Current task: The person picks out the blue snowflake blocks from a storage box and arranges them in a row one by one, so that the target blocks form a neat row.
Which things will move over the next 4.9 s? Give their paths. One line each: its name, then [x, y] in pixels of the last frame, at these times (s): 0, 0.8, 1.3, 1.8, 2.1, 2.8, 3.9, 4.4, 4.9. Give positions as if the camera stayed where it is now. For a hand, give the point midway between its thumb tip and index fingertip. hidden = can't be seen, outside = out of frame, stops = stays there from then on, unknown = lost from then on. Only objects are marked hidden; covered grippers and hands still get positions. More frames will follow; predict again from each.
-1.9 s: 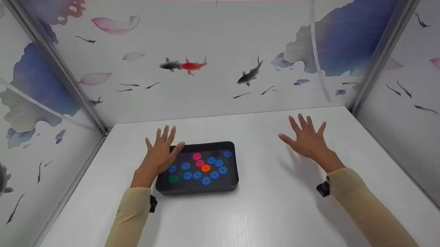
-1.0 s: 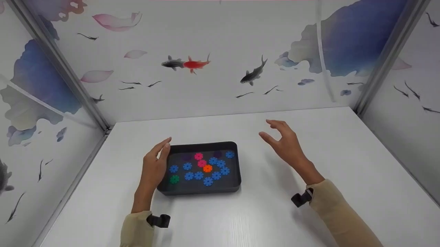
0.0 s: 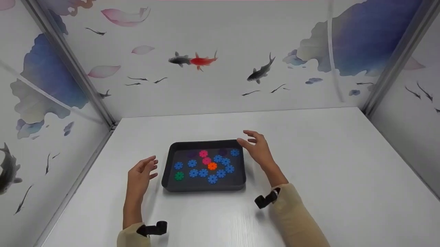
blue snowflake block: [234, 152] [234, 152] [234, 152] [234, 152] [234, 153] [233, 154] [234, 149] [237, 146] [245, 144]
left hand: [159, 159] [169, 170] [168, 173] stops
right hand: [244, 136] [237, 148] [235, 150] [236, 152] [236, 154] [237, 154] [237, 150] [241, 146] [248, 145]

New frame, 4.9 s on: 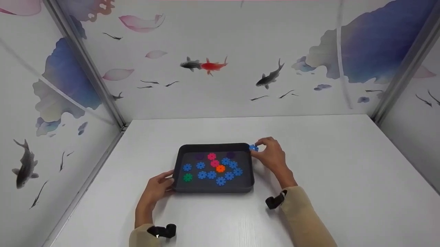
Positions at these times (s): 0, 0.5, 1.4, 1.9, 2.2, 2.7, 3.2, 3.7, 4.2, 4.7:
blue snowflake block: [254, 148] [259, 153] [259, 162] [260, 161] [260, 160] [260, 162] hidden hidden hidden hidden
right hand: [256, 149] [263, 154] [262, 163] [264, 161] [263, 160] [250, 153] [241, 162] [240, 169] [240, 172] [240, 173]

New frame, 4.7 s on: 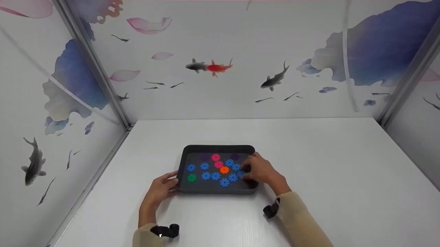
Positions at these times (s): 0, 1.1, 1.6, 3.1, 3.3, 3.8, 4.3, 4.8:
blue snowflake block: [241, 174] hidden [245, 182] [244, 178] stops

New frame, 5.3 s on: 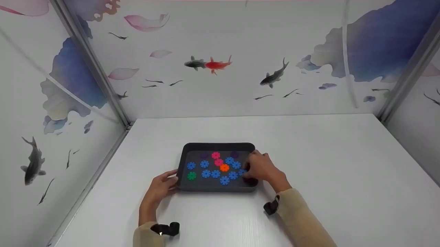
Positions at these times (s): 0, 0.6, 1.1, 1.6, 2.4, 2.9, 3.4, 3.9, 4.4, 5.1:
blue snowflake block: [242, 172] [242, 168] [247, 159] [268, 157] [276, 159] stops
right hand: [245, 174] [245, 170] [251, 161] [272, 159] [279, 161] [276, 161] [275, 156] [261, 156] [248, 163] [237, 173]

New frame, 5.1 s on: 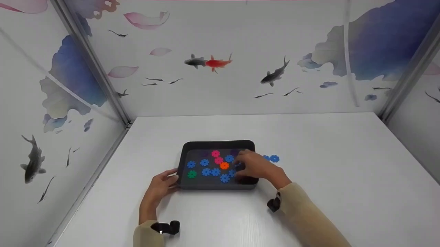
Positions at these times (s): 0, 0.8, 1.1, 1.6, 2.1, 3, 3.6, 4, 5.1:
blue snowflake block: [232, 173] [231, 173] [231, 174] [232, 174] [235, 170] [268, 149] [281, 150] [284, 155] [284, 158]
right hand: [237, 171] [234, 174] [234, 175] [235, 175] [239, 172] [269, 152] [282, 153] [286, 157] [286, 159]

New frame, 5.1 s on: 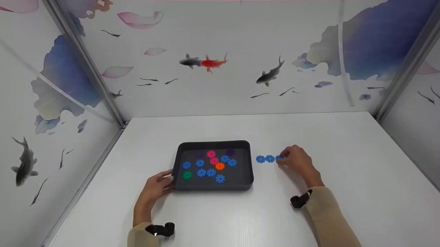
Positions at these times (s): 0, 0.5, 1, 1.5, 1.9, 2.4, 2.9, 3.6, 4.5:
right hand: [281, 159] [282, 158] [281, 158] [282, 159] [285, 150] [275, 139] [254, 144] [228, 167] [223, 178]

